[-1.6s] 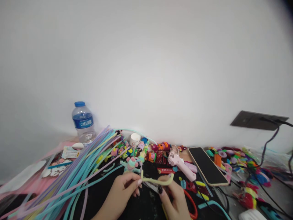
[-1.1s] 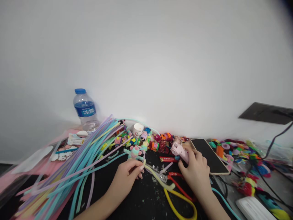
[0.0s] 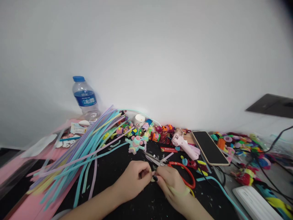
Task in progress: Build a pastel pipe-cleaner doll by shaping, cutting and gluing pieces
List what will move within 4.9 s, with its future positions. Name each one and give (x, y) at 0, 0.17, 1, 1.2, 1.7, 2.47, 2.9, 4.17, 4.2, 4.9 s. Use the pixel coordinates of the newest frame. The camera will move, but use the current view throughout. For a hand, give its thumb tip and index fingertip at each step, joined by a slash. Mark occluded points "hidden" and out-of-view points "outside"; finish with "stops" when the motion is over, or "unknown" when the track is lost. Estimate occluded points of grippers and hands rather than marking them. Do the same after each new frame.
pale yellow pipe cleaner: (170, 188) (170, 187) (172, 181) (171, 180) (169, 173) (168, 172) (171, 175) (168, 174) (168, 174) (164, 182)
left hand: (153, 172)/(149, 181) (151, 172)/(147, 182) (153, 167)/(150, 177) (154, 175)/(150, 187) (159, 186)/(153, 192) (154, 180)/(154, 189) (153, 175)/(156, 181) (152, 166)/(152, 170) (152, 165)/(152, 169) (153, 162)/(152, 172)
right hand: (156, 174)/(159, 186) (156, 173)/(160, 186) (159, 170)/(160, 180) (158, 171)/(161, 181) (158, 170)/(163, 184) (159, 170)/(165, 183) (159, 170)/(162, 181) (162, 169)/(165, 179) (162, 169)/(164, 179) (156, 176)/(153, 180)

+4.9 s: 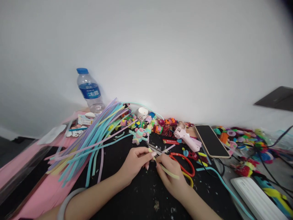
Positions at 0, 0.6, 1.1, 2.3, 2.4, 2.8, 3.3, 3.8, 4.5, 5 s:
pale yellow pipe cleaner: (165, 170) (169, 162) (166, 165) (168, 160) (167, 161) (166, 156) (172, 171) (171, 175) (175, 172) (175, 169)
left hand: (156, 152)/(154, 161) (159, 161)/(155, 169) (162, 183)/(154, 187) (160, 171)/(160, 175) (159, 172)/(160, 175) (150, 145)/(147, 152) (158, 161)/(156, 162) (155, 156)/(148, 168) (158, 160)/(154, 170) (158, 162)/(154, 170)
right hand: (158, 164)/(155, 168) (163, 160)/(164, 171) (160, 166)/(164, 180) (165, 158)/(171, 171) (164, 160)/(169, 172) (168, 155)/(172, 167) (159, 161)/(166, 174) (158, 163)/(162, 171) (160, 162)/(162, 175) (161, 161)/(162, 175)

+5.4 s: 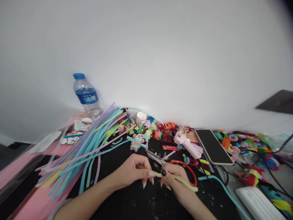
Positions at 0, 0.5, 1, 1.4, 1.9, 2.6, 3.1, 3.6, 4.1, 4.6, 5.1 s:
pale yellow pipe cleaner: (176, 177) (182, 170) (181, 170) (177, 169) (171, 170) (170, 172) (169, 171) (168, 169) (161, 169) (159, 170) (162, 170)
pastel pipe-cleaner doll: (136, 142) (138, 141) (142, 145) (148, 153) (153, 161) (154, 164) (154, 164) (152, 162) (152, 160) (151, 160) (153, 163)
left hand: (155, 174)/(149, 178) (138, 147)/(139, 133) (144, 148)/(142, 135) (147, 156)/(150, 143) (151, 162)/(155, 156) (153, 165)/(157, 162) (157, 171)/(158, 160) (154, 166)/(156, 153) (151, 160)/(156, 153) (150, 157)/(156, 153) (154, 165)/(156, 162)
right hand: (163, 170)/(163, 185) (171, 160)/(170, 172) (169, 158)/(167, 165) (165, 160)/(167, 168) (163, 164)/(164, 177) (167, 166)/(160, 178) (170, 167)/(159, 167) (168, 167)/(160, 166) (165, 166)/(162, 174) (162, 168)/(161, 177) (164, 166)/(163, 177)

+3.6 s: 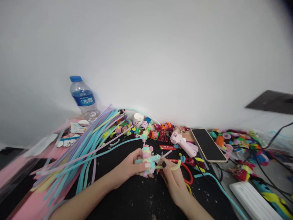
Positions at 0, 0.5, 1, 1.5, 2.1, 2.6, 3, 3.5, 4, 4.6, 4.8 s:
pale yellow pipe cleaner: (164, 167) (158, 168) (156, 169) (159, 169) (161, 168) (155, 165) (150, 164) (149, 165) (150, 165) (151, 164) (152, 163)
pastel pipe-cleaner doll: (148, 161) (148, 159) (148, 159) (150, 162) (149, 163) (146, 158) (144, 155) stops
left hand: (151, 165)/(152, 153) (148, 160)/(153, 152) (146, 157)/(153, 153) (150, 164)/(153, 161) (152, 173)/(152, 155) (150, 166)/(144, 159) (148, 162)/(143, 156) (150, 161)/(145, 151) (149, 159)/(145, 149) (149, 160)/(147, 150) (148, 164)/(145, 150)
right hand: (165, 166)/(157, 165) (162, 165)/(158, 173) (159, 166)/(157, 176) (160, 165)/(159, 175) (162, 165)/(165, 175) (160, 169)/(160, 177) (156, 173)/(148, 173) (154, 173)/(145, 171) (155, 169)/(151, 174) (155, 167)/(155, 176) (156, 166)/(154, 173)

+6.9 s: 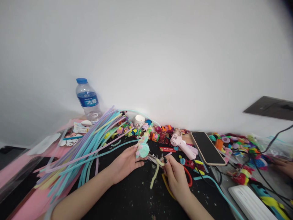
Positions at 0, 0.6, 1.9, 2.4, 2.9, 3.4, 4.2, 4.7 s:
pale yellow pipe cleaner: (156, 170) (151, 174) (140, 159) stops
pastel pipe-cleaner doll: (143, 149) (150, 160) (142, 146) stops
pink hot glue gun: (182, 144) (182, 144) (176, 157) stops
left hand: (139, 146)/(143, 148) (146, 157)/(151, 153) (142, 151)/(139, 140) stops
right hand: (165, 161)/(164, 170) (161, 164)/(161, 173) (172, 163)/(172, 160) (171, 164)/(172, 164) (170, 164)/(168, 161) (171, 162)/(169, 159) (171, 161)/(168, 156) (171, 162)/(169, 158)

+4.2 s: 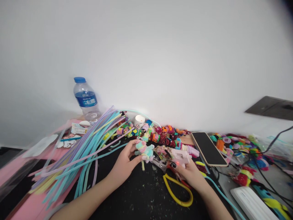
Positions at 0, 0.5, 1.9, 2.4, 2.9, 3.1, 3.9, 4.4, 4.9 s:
right hand: (172, 162)/(169, 157) (173, 163)/(170, 159) (173, 162)/(169, 159) (173, 161)/(173, 165) (173, 160)/(173, 164) (175, 160)/(175, 165) (171, 166)/(169, 162) (171, 168)/(168, 163) (171, 165)/(171, 163)

